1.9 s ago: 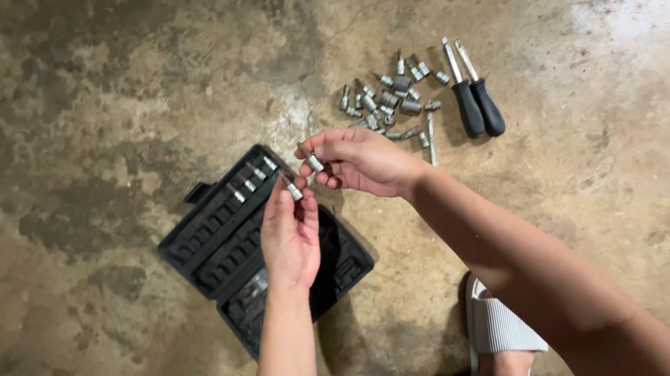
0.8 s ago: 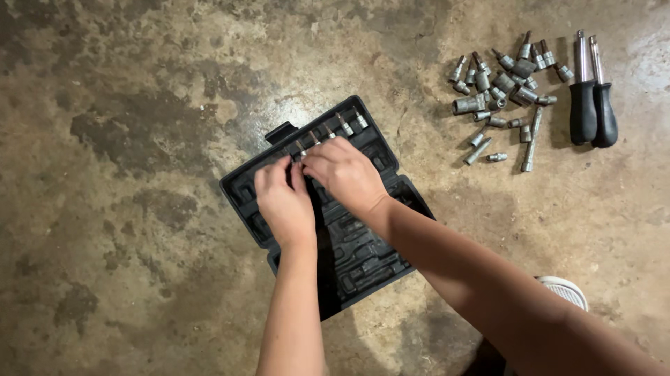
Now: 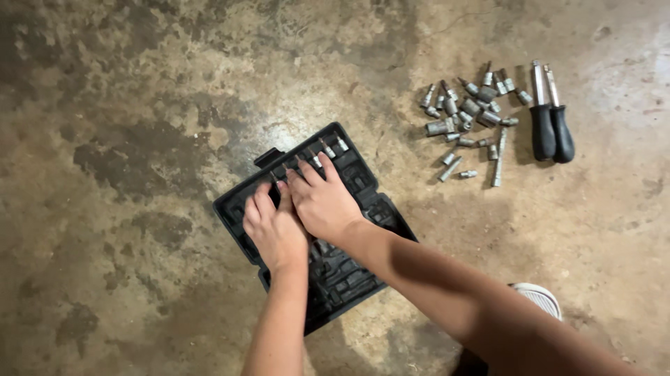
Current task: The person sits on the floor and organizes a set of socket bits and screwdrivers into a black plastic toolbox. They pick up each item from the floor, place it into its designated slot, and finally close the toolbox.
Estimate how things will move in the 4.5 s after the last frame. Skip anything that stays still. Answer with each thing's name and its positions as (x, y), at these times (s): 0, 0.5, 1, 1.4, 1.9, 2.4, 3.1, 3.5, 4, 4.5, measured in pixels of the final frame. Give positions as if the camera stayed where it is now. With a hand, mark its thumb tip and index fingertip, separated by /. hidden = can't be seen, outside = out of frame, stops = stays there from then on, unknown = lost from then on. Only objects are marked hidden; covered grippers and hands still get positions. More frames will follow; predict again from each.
silver bit socket: hidden hidden hidden (491, 90) (430, 114) (336, 191) (291, 191) (266, 190) (271, 195) (266, 193)
silver bit socket: hidden hidden hidden hidden (395, 123) (314, 207) (258, 193) (255, 197) stops
left hand: (288, 196)/(283, 180) (419, 132)/(417, 119) (447, 89)/(432, 88) (454, 99)/(446, 95) (391, 125)/(396, 115) (315, 213)/(308, 201) (267, 202)/(259, 202) (270, 209)/(258, 201) (277, 221)/(262, 205) (440, 131)/(441, 116)
right hand: (299, 207)/(293, 186) (449, 100)/(449, 90) (465, 93)/(469, 86) (483, 81)/(486, 75) (449, 113)/(428, 107) (339, 193)/(330, 181) (271, 202)/(269, 193) (282, 218)/(269, 199) (282, 229)/(270, 203) (485, 117)/(476, 105)

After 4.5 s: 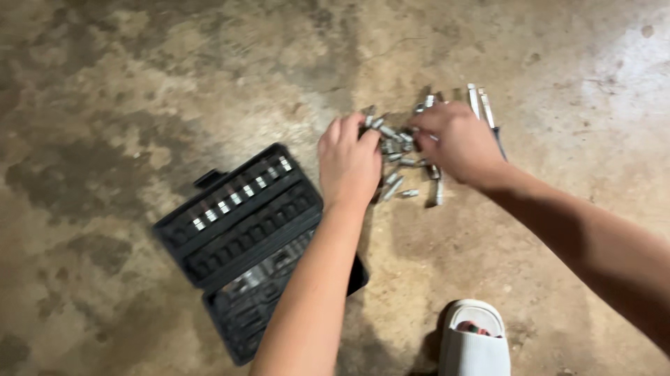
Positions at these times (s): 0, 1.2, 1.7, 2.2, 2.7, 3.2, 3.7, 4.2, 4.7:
silver bit socket: hidden (427, 105) (382, 150) (272, 220) (203, 239) (182, 228) (184, 229) stops
silver bit socket: hidden (406, 95) (334, 169) (254, 232) (176, 242) (170, 237) (174, 239) stops
left hand: (378, 150)/(377, 135) (401, 106)/(393, 100) (344, 175)/(335, 158) (258, 241)/(259, 214) (185, 244)/(171, 242) (190, 248)/(180, 240) (209, 256)/(177, 243) (208, 252)/(193, 224) (336, 195)/(337, 185)
right hand: (421, 136)/(412, 124) (432, 115)/(436, 106) (383, 133)/(368, 134) (285, 221)/(261, 213) (205, 246)/(201, 233) (198, 247)/(184, 233) (193, 267)/(171, 241) (213, 256)/(204, 231) (391, 197)/(375, 185)

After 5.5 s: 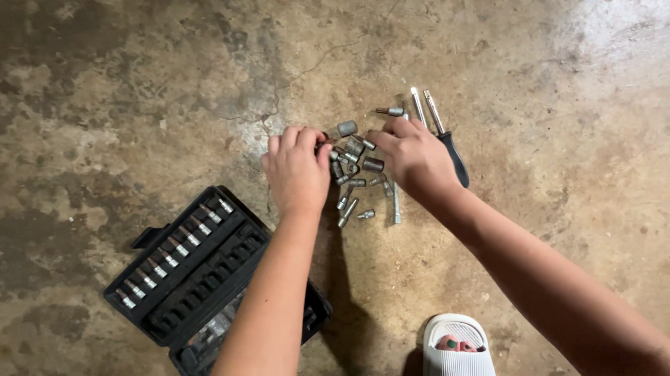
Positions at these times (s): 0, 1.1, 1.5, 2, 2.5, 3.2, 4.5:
silver bit socket: hidden (278, 258) (266, 237) (265, 235) stops
silver bit socket: (331, 154) (265, 272) (250, 241) (253, 239) (255, 239) (250, 243) (250, 243)
left hand: (329, 149)/(320, 141) (261, 289)/(256, 268) (248, 256)/(237, 255) (258, 254)/(251, 247) (271, 267)/(256, 250) (347, 220)/(335, 210) (266, 281)/(272, 256)
right hand: (386, 150)/(371, 137) (287, 268)/(273, 255) (262, 249)/(257, 237) (270, 253)/(256, 237) (278, 265)/(261, 243) (353, 197)/(344, 188) (290, 258)/(284, 248)

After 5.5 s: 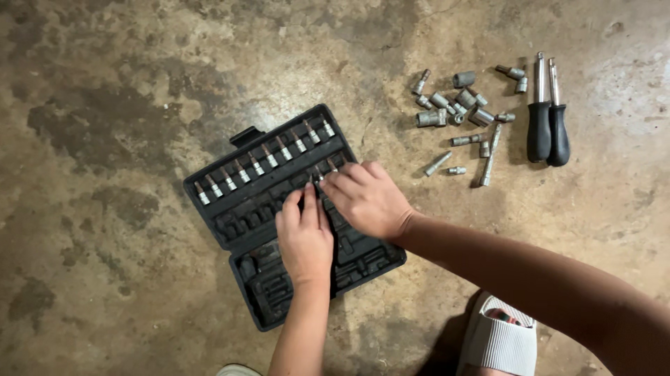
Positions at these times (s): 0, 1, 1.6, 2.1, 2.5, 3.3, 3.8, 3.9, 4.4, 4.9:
silver bit socket: hidden hidden (471, 97) (476, 99) (485, 115) (356, 192) (299, 195) stops
silver bit socket: hidden hidden hidden hidden (462, 107) (310, 215) (288, 199) stops
left hand: (320, 205)/(309, 184) (326, 213)/(319, 196) (451, 112)/(448, 89) (459, 115)/(443, 94) (459, 115)/(459, 97) (320, 215)/(301, 192) (290, 203)/(280, 193) (291, 213)/(283, 197) (299, 222)/(289, 206) (369, 203)/(367, 183)
right hand: (340, 204)/(326, 183) (339, 214)/(329, 184) (479, 105)/(482, 92) (479, 103)/(480, 88) (505, 115)/(488, 106) (359, 200)/(355, 190) (303, 205)/(303, 196) (305, 210)/(302, 200) (307, 227)/(301, 204) (421, 172)/(412, 162)

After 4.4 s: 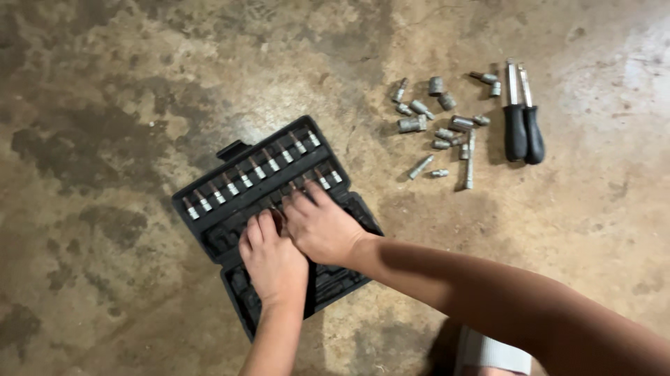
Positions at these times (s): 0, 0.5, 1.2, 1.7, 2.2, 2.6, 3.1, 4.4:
silver bit socket: (496, 89) (496, 89) (493, 83) (487, 89) (458, 102) (387, 168) (310, 232) (261, 218)
silver bit socket: (486, 77) (486, 77) (486, 77) (486, 81) (421, 116) (347, 164) (271, 241) (250, 221)
left hand: (288, 232)/(277, 216) (356, 208)/(352, 189) (459, 105)/(468, 80) (477, 85)/(472, 75) (409, 125)/(406, 117) (337, 181)/(326, 154) (275, 245)/(265, 232) (275, 245)/(253, 222)
right hand: (296, 236)/(289, 213) (404, 176)/(395, 166) (494, 91)/(500, 71) (487, 102)/(493, 82) (474, 108)/(460, 107) (408, 168)/(380, 172) (318, 236)/(317, 223) (284, 246)/(264, 221)

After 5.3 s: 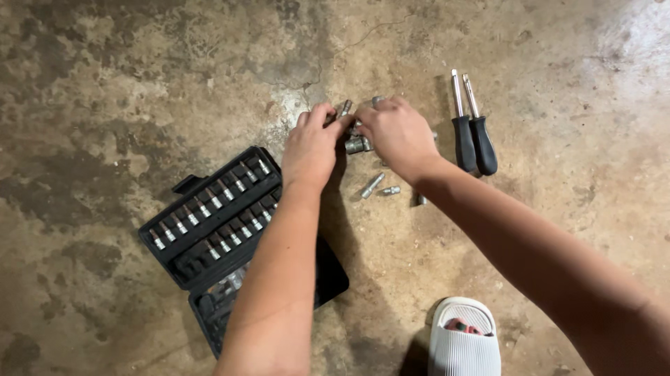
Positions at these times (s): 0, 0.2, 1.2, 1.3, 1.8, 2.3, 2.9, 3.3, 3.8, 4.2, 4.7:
silver socket adapter: hidden hidden (277, 229) (259, 249) (198, 262) (193, 260) (193, 259) (202, 256) (212, 283) (221, 306) (238, 326)
silver hex bit socket: (343, 110) (334, 111) (265, 242) (249, 261) (178, 275) (173, 276) (167, 279) (163, 285) (158, 293) stops
left hand: (341, 132)/(348, 122) (330, 132)/(337, 119) (274, 242)/(278, 230) (261, 255)/(259, 248) (201, 271)/(192, 269) (215, 285)/(198, 268) (218, 287)/(195, 267) (205, 250)/(198, 245) (205, 262)/(199, 255) (216, 313)/(215, 301) (235, 330)/(229, 324)
right hand: (364, 126)/(365, 119) (357, 132)/(365, 126) (293, 238)/(292, 223) (275, 254)/(272, 240) (211, 269)/(208, 258) (211, 282)/(205, 268) (210, 287)/(202, 263) (233, 286)/(215, 272) (216, 286)/(204, 262) (228, 311)/(216, 299) (246, 330)/(241, 321)

